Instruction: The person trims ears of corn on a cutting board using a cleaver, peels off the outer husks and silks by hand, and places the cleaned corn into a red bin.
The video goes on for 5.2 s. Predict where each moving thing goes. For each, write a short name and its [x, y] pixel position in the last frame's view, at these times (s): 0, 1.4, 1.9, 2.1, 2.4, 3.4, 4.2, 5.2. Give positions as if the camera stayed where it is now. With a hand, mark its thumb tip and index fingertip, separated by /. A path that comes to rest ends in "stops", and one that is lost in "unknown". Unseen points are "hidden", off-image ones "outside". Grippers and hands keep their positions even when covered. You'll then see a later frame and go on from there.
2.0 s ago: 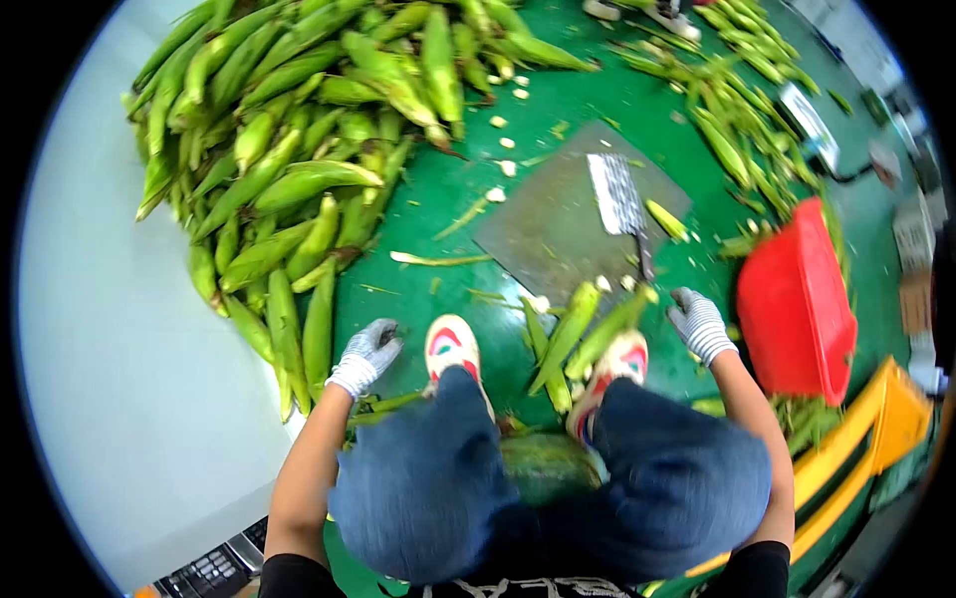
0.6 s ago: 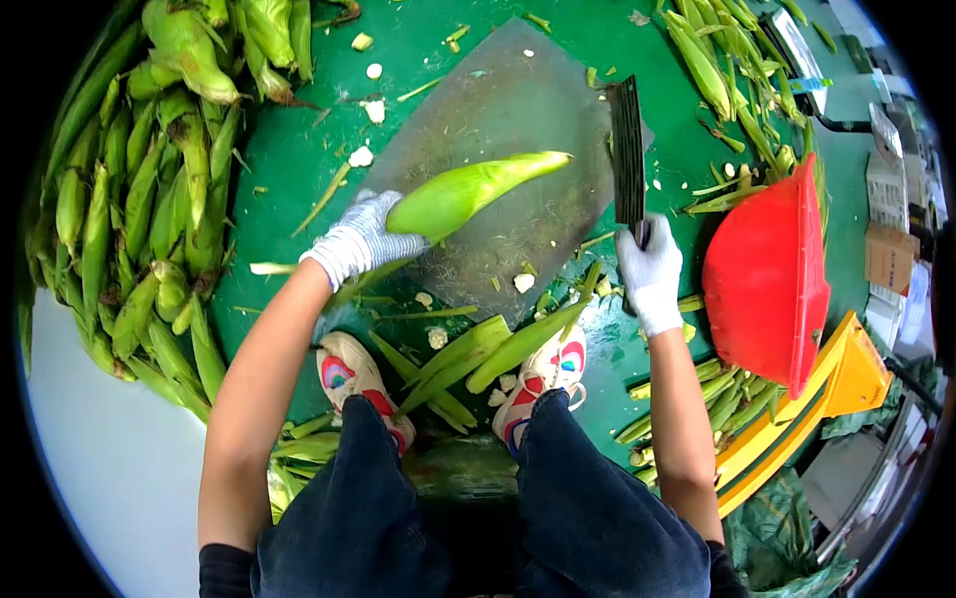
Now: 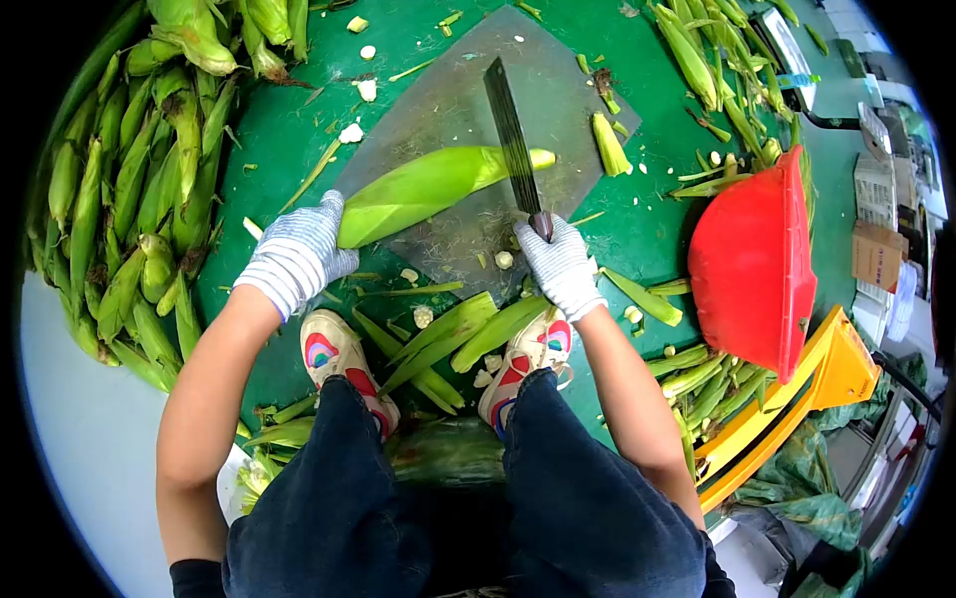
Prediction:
cleaver: [515, 147] [505, 180] [542, 129] [492, 150] [505, 204] [562, 157] stops
ear of corn in green husk: [430, 188] [438, 125] [424, 183] [420, 182] [399, 220] hidden [337, 228] [333, 208]
left hand: [346, 259]/[330, 211] [452, 207]/[387, 158] [371, 248]/[370, 183] [369, 244]/[372, 179] [353, 266]/[367, 232] [379, 179]/[406, 165] [298, 256]/[298, 257] [269, 169]/[261, 204]
right hand: [524, 231]/[539, 239] [507, 264]/[525, 266] [543, 227]/[562, 228] [512, 219]/[518, 215] [550, 251]/[551, 244] [417, 251]/[442, 228] [330, 260]/[327, 266] [384, 232]/[390, 246]

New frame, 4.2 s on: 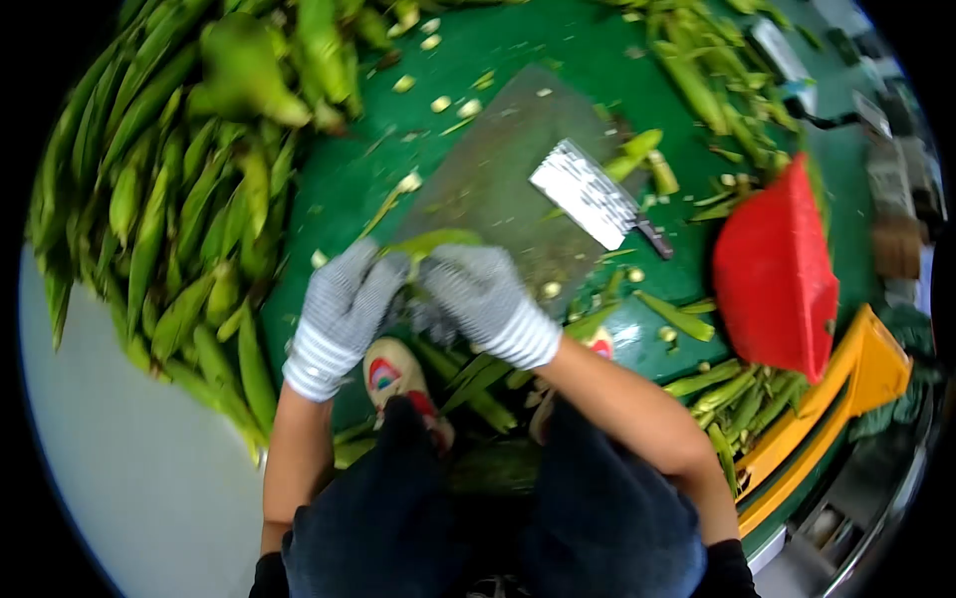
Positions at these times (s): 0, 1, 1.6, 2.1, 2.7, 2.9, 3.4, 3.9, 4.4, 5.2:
ear of corn in green husk: [426, 251] [414, 240] [528, 260] [545, 313] [495, 253] [487, 281] [502, 256] [574, 202] [578, 204] [470, 229]
left hand: [395, 272]/[392, 274] [362, 206]/[354, 234] [483, 231]/[483, 236] [500, 317]/[497, 319] [524, 338]/[484, 272] [467, 306]/[457, 299] [436, 244]/[436, 251] [557, 159]/[551, 123] [578, 241]/[573, 178] [454, 233]/[438, 203]
right hand: [424, 273]/[418, 280] [454, 260]/[458, 273] [559, 315]/[569, 282] [603, 241]/[589, 252] [509, 259]/[551, 282] [494, 267]/[522, 279] [528, 199]/[548, 202] [581, 160]/[598, 179] [588, 198]/[623, 175] [522, 297]/[552, 214]

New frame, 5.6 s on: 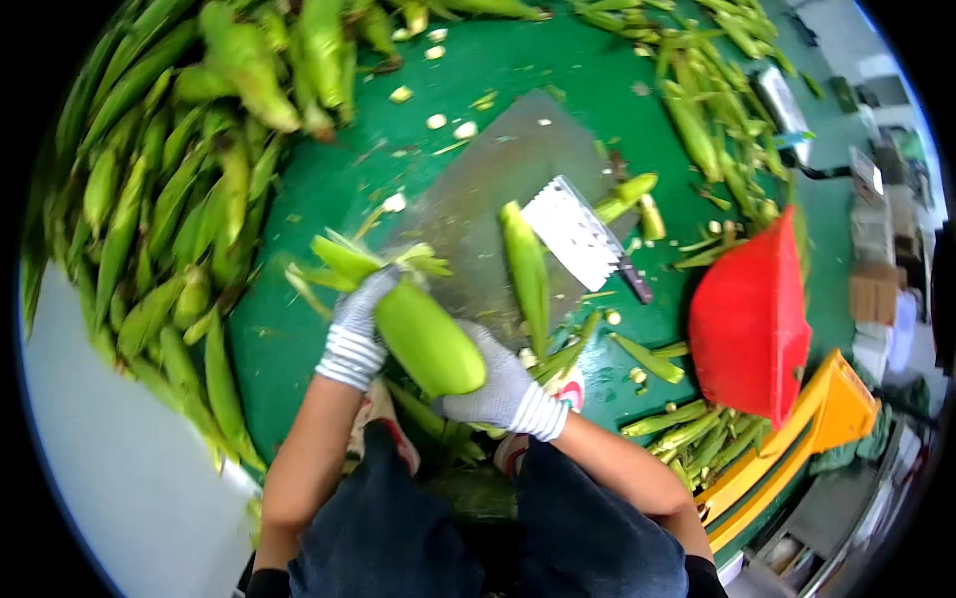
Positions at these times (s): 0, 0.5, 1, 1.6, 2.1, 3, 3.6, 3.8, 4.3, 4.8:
cleaver: [580, 236] [580, 236] [570, 233] [570, 202] [494, 230] [597, 230] [597, 230] [597, 230] [589, 227] [566, 181]
ear of corn in green husk: [415, 326] [455, 298] [456, 267] [439, 240] [415, 253] [437, 314] [405, 332] [435, 321] [438, 247] [445, 241]
left hand: [391, 271]/[399, 269] [365, 271]/[347, 206] [416, 316]/[413, 264] [417, 269]/[397, 273] [383, 280]/[379, 286] [406, 399]/[374, 328] [350, 345]/[393, 357] [383, 342]/[391, 302] [406, 292]/[404, 237] [408, 280]/[422, 224]
right hand: [435, 407]/[449, 323] [519, 282]/[520, 297] [608, 280]/[618, 256] [575, 310]/[596, 302] [510, 302]/[524, 302] [518, 297]/[508, 259] [518, 309]/[535, 245] [494, 296]/[500, 261] [580, 292]/[589, 284] [542, 264]/[563, 256]

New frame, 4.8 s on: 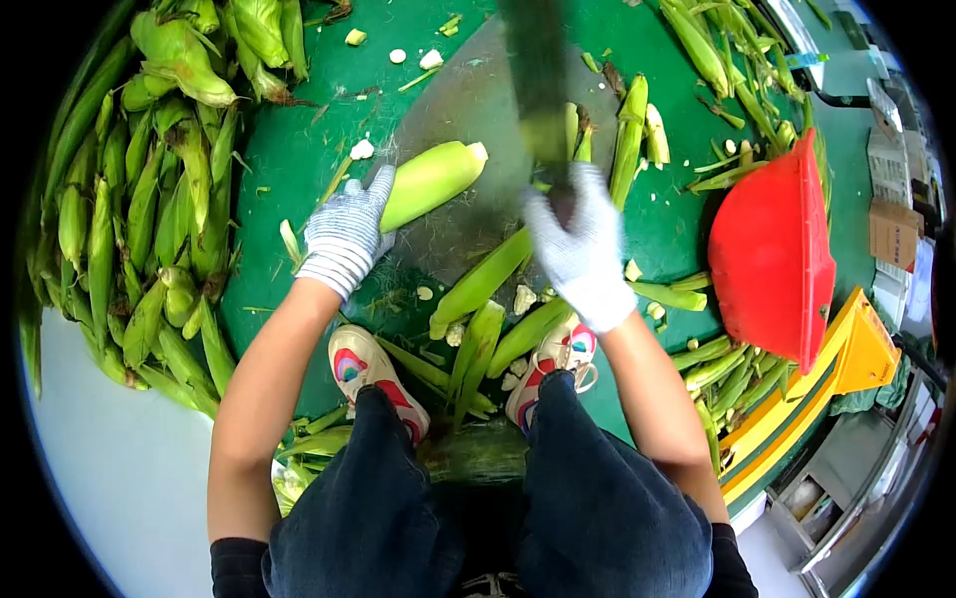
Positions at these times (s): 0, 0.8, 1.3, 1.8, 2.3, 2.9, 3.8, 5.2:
cleaver: [541, 93] [535, 154] [505, 195] [479, 210] [648, 133] [648, 133] [648, 133] [673, 157]
red plastic bin: [772, 251] [772, 251] [772, 251] [772, 251] [772, 251] [772, 251] [729, 268] [755, 251]
ear of corn in green husk: [423, 182] [450, 189] [443, 186] [387, 278] [382, 274] [862, 254] [742, 334] [742, 334]
ear of corn in green husk: [178, 296] [178, 296] [178, 296] [178, 296] [178, 296] [178, 296] [178, 296] [436, 203]
left hand: [381, 233]/[388, 168] [432, 233]/[426, 169] [432, 232]/[420, 175] [391, 240]/[425, 261] [371, 258]/[407, 245] [257, 286]/[237, 261] [186, 335]/[160, 315] [384, 275]/[349, 238]
right hand: [522, 195]/[547, 183] [534, 247]/[561, 253] [515, 273]/[534, 278] [521, 277]/[529, 273] [541, 239]/[556, 208] [843, 296]/[863, 290] [741, 418]/[753, 392] [643, 246]/[646, 233]

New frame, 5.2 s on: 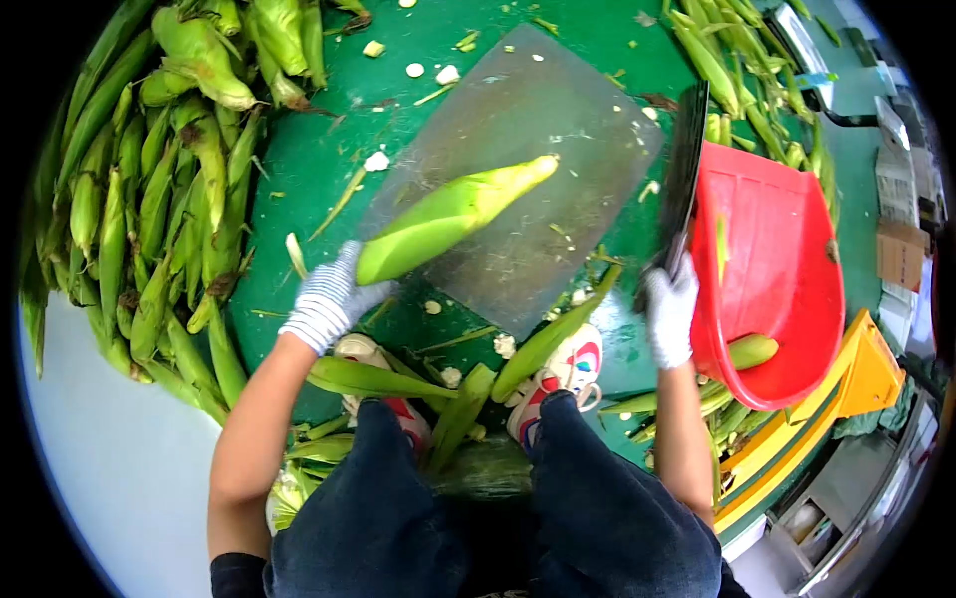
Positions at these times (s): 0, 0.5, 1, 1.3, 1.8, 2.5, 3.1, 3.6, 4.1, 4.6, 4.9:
cleaver: [683, 179] [743, 119] [553, 179] [614, 165] [518, 198] [505, 182] [533, 181] stops
ear of corn in green husk: [448, 218] [460, 234] [419, 257] [415, 241] [458, 180] [451, 223] [383, 278] [307, 329] [265, 357] [279, 342] [343, 298]
left hand: [394, 287]/[361, 248] [399, 292]/[361, 252] [355, 281]/[398, 302] [361, 300]/[348, 265] [451, 265]/[428, 182] [410, 281]/[420, 192] [461, 305]/[410, 216] [400, 317]/[347, 259] [372, 354]/[325, 285] [313, 284]/[320, 273] [266, 242]/[273, 245]
right hand: [651, 267]/[654, 255] [618, 252]/[612, 238] [562, 266]/[574, 269] [604, 267]/[615, 270] [536, 297]/[551, 290] [533, 261]/[541, 258] [447, 285]/[453, 238] [401, 287]/[400, 301] [356, 337]/[369, 334] [406, 282]/[401, 303] [514, 255]/[513, 284]

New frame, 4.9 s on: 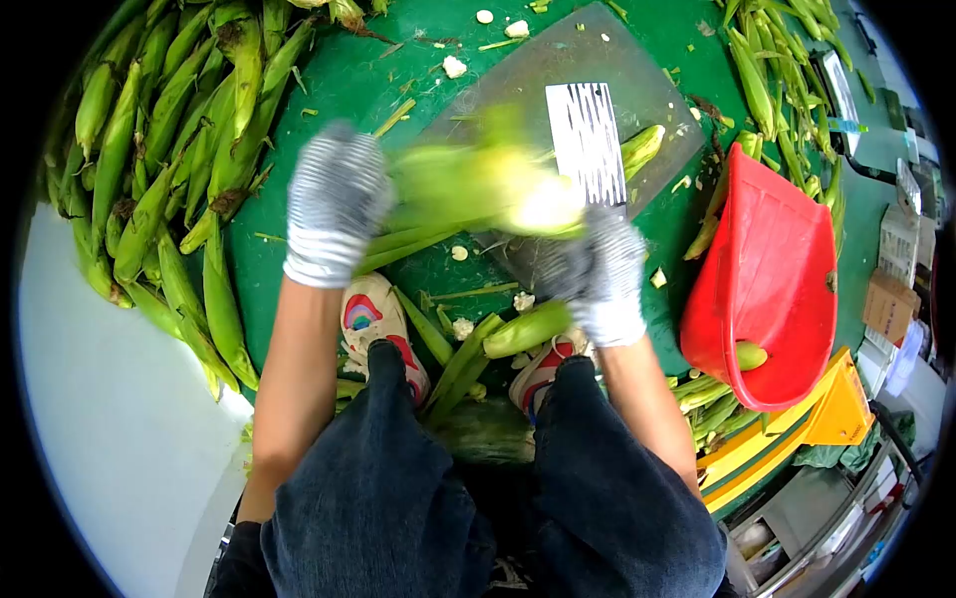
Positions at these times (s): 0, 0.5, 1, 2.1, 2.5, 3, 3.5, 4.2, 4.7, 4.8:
ear of corn in green husk: [485, 190] [572, 229] [610, 235] [385, 226] [438, 236] [357, 251] [532, 132] [463, 172] [522, 214] [671, 227]
left hand: [326, 136]/[332, 142] [513, 193]/[518, 137] [539, 253]/[540, 194] [418, 265]/[399, 222] [431, 285]/[429, 217] [355, 286]/[358, 271] [488, 150]/[502, 131] [413, 203]/[444, 174] [493, 320]/[453, 144] [538, 338]/[577, 160]
right hand: [594, 206]/[587, 235] [660, 230]/[655, 225] [680, 260]/[679, 251] [455, 185]/[445, 186] [502, 215]/[524, 213] [415, 236]/[407, 214] [602, 166]/[592, 161] [592, 268]/[576, 221] [485, 233]/[474, 194] [634, 222]/[615, 180]

